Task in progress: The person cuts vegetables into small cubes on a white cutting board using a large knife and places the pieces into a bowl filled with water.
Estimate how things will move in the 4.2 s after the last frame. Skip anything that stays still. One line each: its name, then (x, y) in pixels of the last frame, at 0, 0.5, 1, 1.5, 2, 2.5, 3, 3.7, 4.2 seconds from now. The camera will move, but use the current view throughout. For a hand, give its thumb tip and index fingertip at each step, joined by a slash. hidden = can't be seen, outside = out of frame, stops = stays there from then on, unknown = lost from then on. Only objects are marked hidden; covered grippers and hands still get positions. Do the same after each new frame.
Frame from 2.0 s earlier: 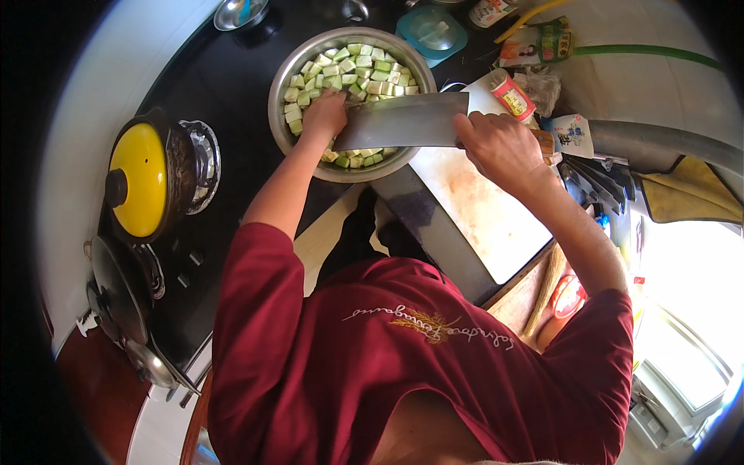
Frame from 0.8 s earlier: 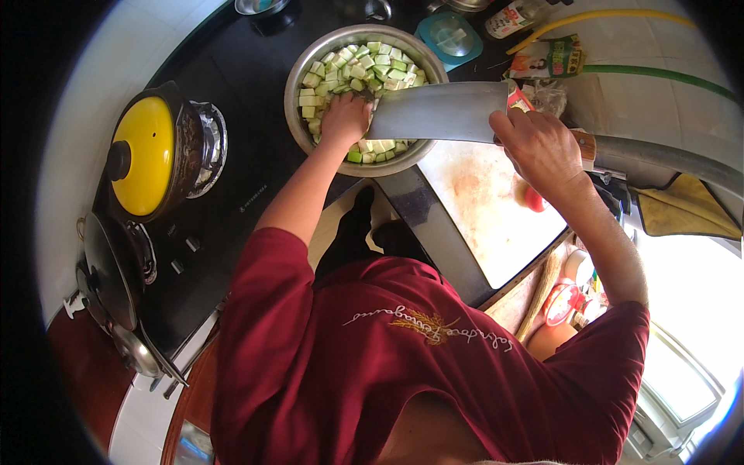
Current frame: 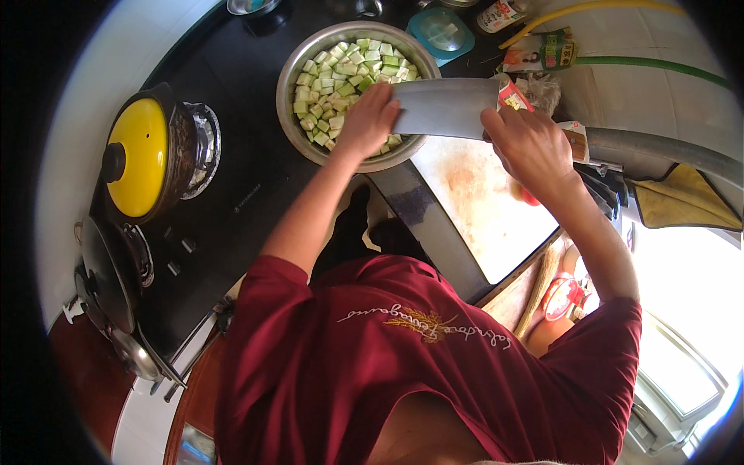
large cleaver with wooden handle: (463, 108) (465, 122) (461, 144) (476, 174) (519, 255) (537, 247) (531, 237) (537, 236) (537, 236)
left hand: (401, 105)/(398, 93) (362, 107)/(360, 104) (342, 97)/(349, 93) (334, 123)/(337, 108) (358, 97)/(365, 79) (379, 101)/(384, 90) (354, 113)/(355, 95) (327, 71)/(315, 63) (325, 70)/(338, 71)
right hand: (501, 130)/(500, 123) (514, 151)/(516, 139) (479, 189)/(479, 193) (487, 211)/(481, 220) (523, 291)/(510, 294) (529, 265)/(523, 266) (509, 256)/(514, 256) (419, 131)/(434, 105) (336, 76)/(345, 87)

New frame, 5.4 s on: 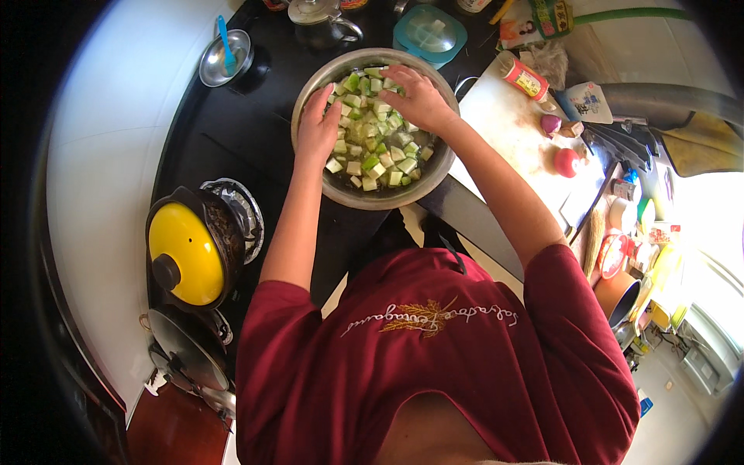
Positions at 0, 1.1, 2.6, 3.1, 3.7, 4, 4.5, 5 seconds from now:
left hand: (339, 102)/(333, 87) (342, 129)/(353, 127) (366, 100)/(368, 76) (364, 132)/(345, 116) (357, 144)/(357, 130) (381, 198)/(380, 187) (362, 116)/(358, 97) (361, 106)/(361, 106)
right hand: (377, 97)/(386, 72) (389, 123)/(403, 127) (372, 115)/(371, 88) (380, 168)/(397, 110) (397, 150)/(393, 131) (407, 192)/(397, 190) (398, 111)/(387, 90) (363, 120)/(379, 110)

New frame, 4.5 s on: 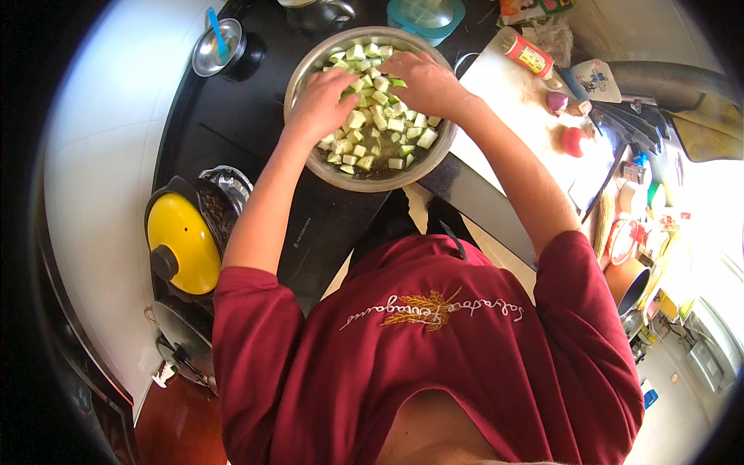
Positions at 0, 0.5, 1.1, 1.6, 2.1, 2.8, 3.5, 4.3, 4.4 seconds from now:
bunch of green and white vegetable cubes: (375, 112) (370, 116) (374, 122) (369, 125) (371, 114) (371, 108) (371, 119) (374, 127) (376, 129)
left hand: (356, 96)/(352, 76) (356, 85)/(357, 86) (362, 89)/(358, 61) (360, 115)/(347, 106) (322, 94)/(319, 90) (367, 106)/(364, 99) (358, 113)/(342, 91) (357, 105)/(345, 87) (355, 117)/(343, 103)
right hand: (394, 89)/(382, 67) (358, 100)/(376, 89) (368, 85)/(365, 63) (376, 125)/(403, 88) (391, 91)/(416, 78) (370, 113)/(378, 86) (375, 125)/(387, 86) (375, 102)/(376, 71) (379, 112)/(389, 78)

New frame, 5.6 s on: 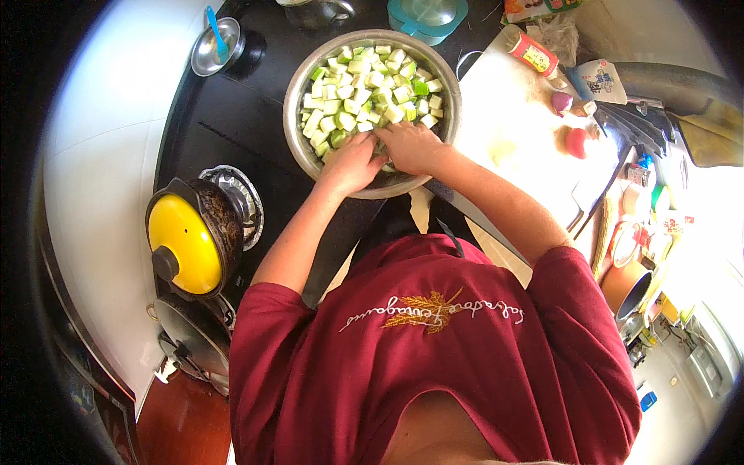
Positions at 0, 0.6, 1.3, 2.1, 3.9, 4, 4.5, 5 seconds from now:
bunch of green and white vegetable cubes: (369, 99) (368, 109) stops
left hand: (383, 157)/(377, 138) (350, 89)/(334, 67) (325, 111)/(321, 97) (360, 106)/(348, 83) (361, 143)/(358, 115) (358, 140)/(356, 111) (356, 130)/(355, 110) (296, 130)/(279, 142)
right hand: (393, 151)/(382, 137) (378, 98)/(390, 57) (388, 109)/(408, 78) (366, 110)/(363, 97) (388, 136)/(377, 110) (387, 133)/(372, 105) (379, 128)/(369, 98) (357, 118)/(367, 110)

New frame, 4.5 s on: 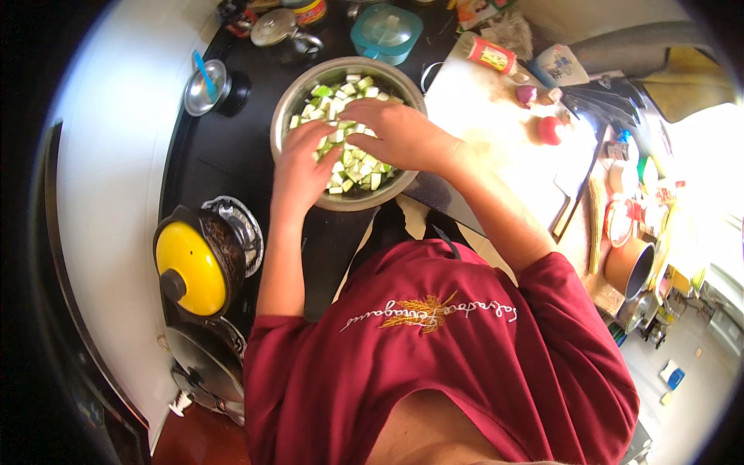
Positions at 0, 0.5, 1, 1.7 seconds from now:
left hand: (335, 147)/(332, 130) (281, 153)/(267, 164) (286, 156)/(265, 176) (328, 166)/(323, 144)
right hand: (352, 141)/(341, 116) (330, 133)/(338, 125) (331, 205)/(334, 174) (372, 205)/(353, 181)

